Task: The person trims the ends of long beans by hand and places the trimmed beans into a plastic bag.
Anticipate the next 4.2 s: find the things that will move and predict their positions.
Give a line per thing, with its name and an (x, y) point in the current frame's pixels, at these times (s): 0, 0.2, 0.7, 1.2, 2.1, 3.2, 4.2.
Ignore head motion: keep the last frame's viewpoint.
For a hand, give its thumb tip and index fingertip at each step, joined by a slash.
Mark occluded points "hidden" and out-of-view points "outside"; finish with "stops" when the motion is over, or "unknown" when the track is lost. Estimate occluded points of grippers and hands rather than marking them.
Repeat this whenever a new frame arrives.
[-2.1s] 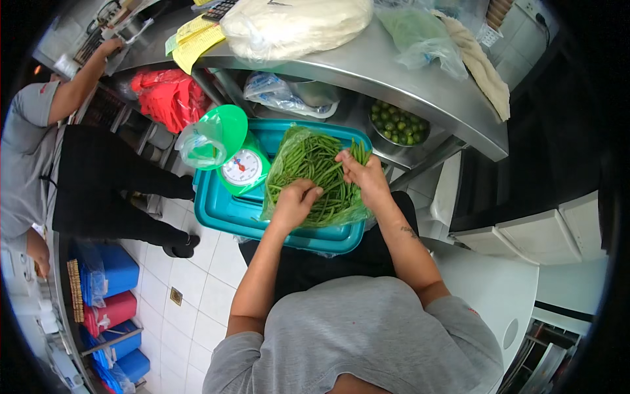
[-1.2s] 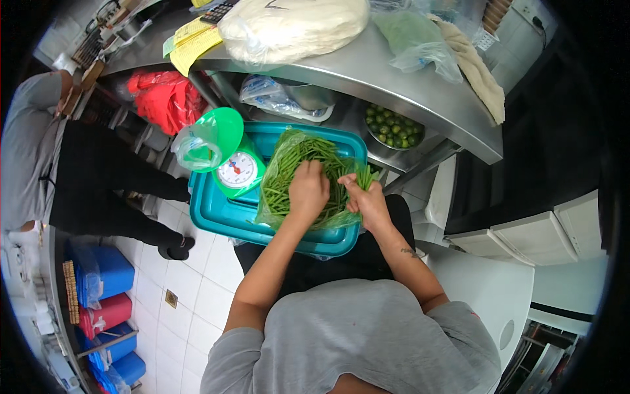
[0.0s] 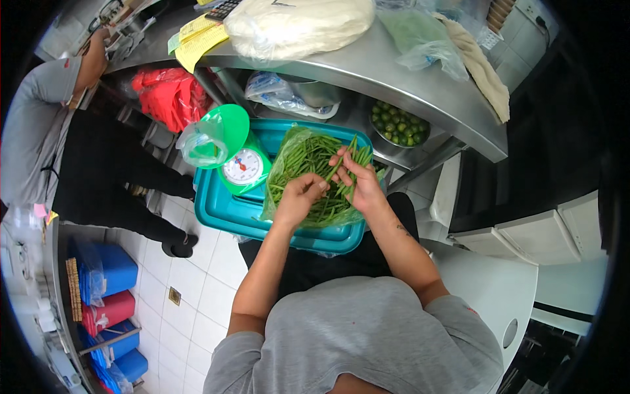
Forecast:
bunch of green beans: (358, 163) (361, 163) (374, 172) (347, 178) (335, 171) (343, 166) (349, 161)
left hand: (326, 184)/(328, 186) (324, 174)/(325, 180) (345, 181)/(337, 178) (315, 183)/(307, 189) (301, 156)/(302, 144) (314, 184)/(313, 185) (322, 188)/(319, 194)
right hand: (349, 151)/(339, 151) (345, 160)/(338, 160) (360, 165)/(355, 168) (331, 174)/(329, 175) (320, 176)/(325, 183) (333, 159)/(327, 166) (336, 151)/(328, 156)

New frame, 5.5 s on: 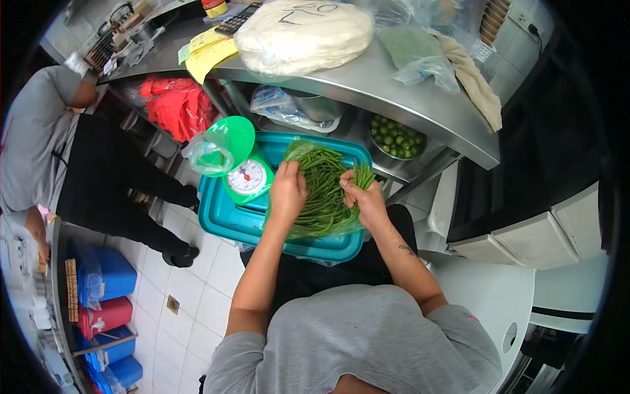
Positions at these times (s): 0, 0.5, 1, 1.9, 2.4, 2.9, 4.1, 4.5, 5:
bunch of green beans: (362, 179) (327, 182) (323, 183) (327, 185) (328, 187) (328, 184) (346, 168) (352, 164) (341, 174)
left hand: (298, 174)/(299, 166) (299, 170)/(297, 164) (293, 174)/(290, 174) (295, 184)/(291, 186) (302, 189)/(304, 182) (307, 181)/(306, 182) (303, 175)/(301, 180) (310, 187)/(308, 189) (296, 178)/(296, 183)
right hand: (344, 179)/(342, 178) (309, 183)/(306, 172) (312, 188)/(319, 177) (315, 192)/(325, 172) (318, 194)/(324, 184) (320, 188)/(324, 182) (332, 162)/(326, 165) (339, 154)/(332, 160) (326, 166)/(321, 167)

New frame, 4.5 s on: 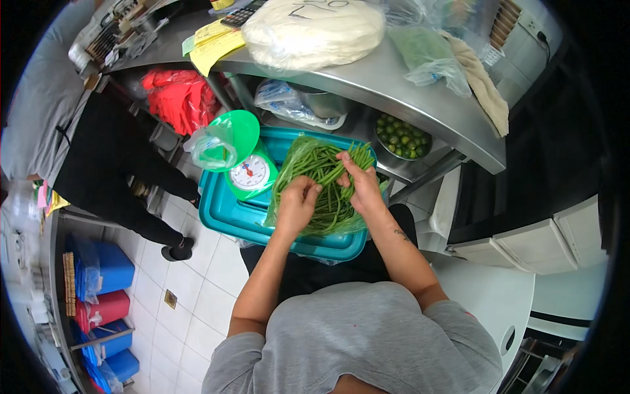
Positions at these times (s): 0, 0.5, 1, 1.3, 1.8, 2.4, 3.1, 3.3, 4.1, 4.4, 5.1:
bunch of green beans: (358, 163) (348, 172) (361, 169) (362, 169) (352, 176) (356, 171) (325, 182) (323, 185) (332, 183) (328, 190) (332, 195)
left hand: (315, 184)/(313, 186) (301, 175)/(301, 180) (320, 180)/(315, 177) (323, 184)/(320, 183) (313, 180)/(315, 180) (324, 190)/(326, 185) (300, 176)/(299, 175) (299, 191)/(296, 190) (299, 170)/(300, 165) (309, 175)/(311, 172) (309, 182)/(312, 179)
right hand: (346, 153)/(339, 158) (332, 164)/(327, 165) (355, 154)/(346, 157) (354, 155)/(345, 159) (336, 167)/(329, 173) (349, 158)/(339, 164) (312, 186)/(316, 172) (316, 192)/(321, 173) (317, 190)/(315, 190) (316, 201)/(311, 195) (319, 205)/(312, 205)

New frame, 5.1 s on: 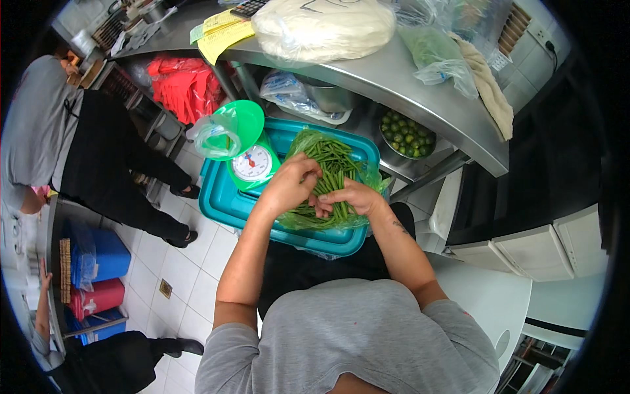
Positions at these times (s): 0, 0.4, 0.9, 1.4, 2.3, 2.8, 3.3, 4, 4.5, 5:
bunch of green beans: (335, 189) (334, 190) (334, 190) (339, 185) (333, 191) (338, 185) (332, 190) (241, 172) hidden hidden
small clear plastic bag: (214, 135) (214, 135) (214, 135) (214, 135) (214, 135) (214, 135) (214, 135) (214, 135) (218, 123) (226, 113)
left hand: (312, 175)/(315, 172) (317, 177)/(315, 170) (316, 175)/(315, 172) (304, 176)/(304, 174) (303, 181)/(301, 188) (312, 171)/(309, 168) (338, 195)/(324, 163) (253, 184)/(244, 169) (229, 143)/(231, 144) (242, 124)/(241, 121)
right hand: (322, 198)/(314, 198) (320, 193)/(320, 194) (321, 196)/(319, 192) (336, 158)/(329, 163) (337, 165)/(331, 168) (347, 153)/(339, 159) (330, 164)/(317, 167) (269, 161)/(266, 149) (228, 136)/(218, 131) (238, 131)/(227, 127)

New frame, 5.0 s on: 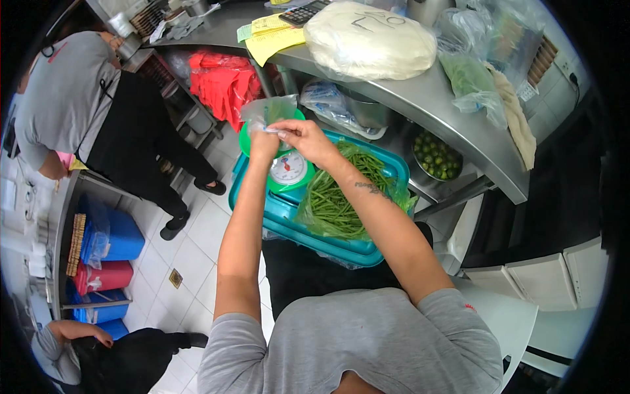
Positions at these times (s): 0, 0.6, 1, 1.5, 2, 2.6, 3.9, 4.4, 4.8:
small clear plastic bag: (269, 114) (267, 132) stops
left hand: (280, 127)/(280, 124) (266, 176)/(269, 164) (307, 202)/(299, 201) (302, 207)/(298, 202) (305, 202)/(301, 193) (333, 184)/(333, 171) (358, 187)/(356, 170) (363, 178)/(360, 167) (347, 152)/(345, 144)
right hand: (279, 133)/(269, 128) (354, 187)/(350, 185) (339, 166)/(335, 162) (328, 138)/(327, 137) (351, 139)/(345, 128) (377, 180)/(385, 167) (365, 183)/(359, 174) (353, 197)/(355, 159) (344, 198)/(338, 190)

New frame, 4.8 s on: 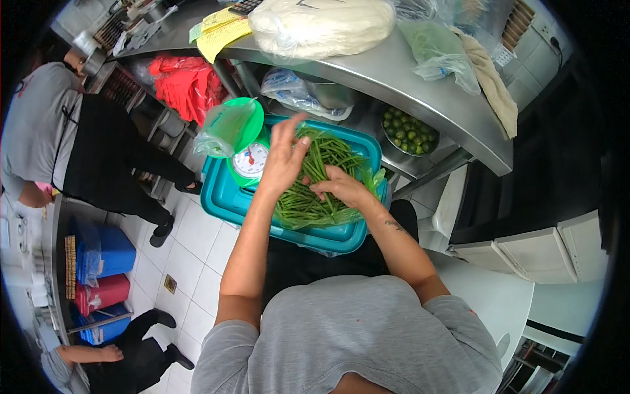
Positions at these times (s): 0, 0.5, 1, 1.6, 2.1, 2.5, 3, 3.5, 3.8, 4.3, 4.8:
bunch of green beans: (319, 177) (321, 186) (324, 182) (324, 179) (326, 188) (323, 187) (323, 188) (325, 189) (330, 188) (330, 181) (330, 182)
left hand: (307, 138)/(305, 130) (319, 162)/(312, 149) (306, 161)/(299, 155) (308, 168)/(305, 166) (313, 164)/(304, 144) (304, 154)/(305, 150) (297, 172)/(295, 161) (299, 174)/(301, 164) (303, 178)/(304, 176) (300, 174)/(301, 169) (308, 182)/(307, 178)
right hand: (312, 185)/(305, 178) (308, 184)/(304, 183) (312, 176)/(309, 176) (321, 182)/(308, 172) (318, 187)/(308, 184) (308, 189)/(304, 190) (312, 188)/(304, 185) (316, 196)/(314, 198) (321, 192)/(312, 191) (318, 184)/(318, 192) (322, 187)/(322, 194)

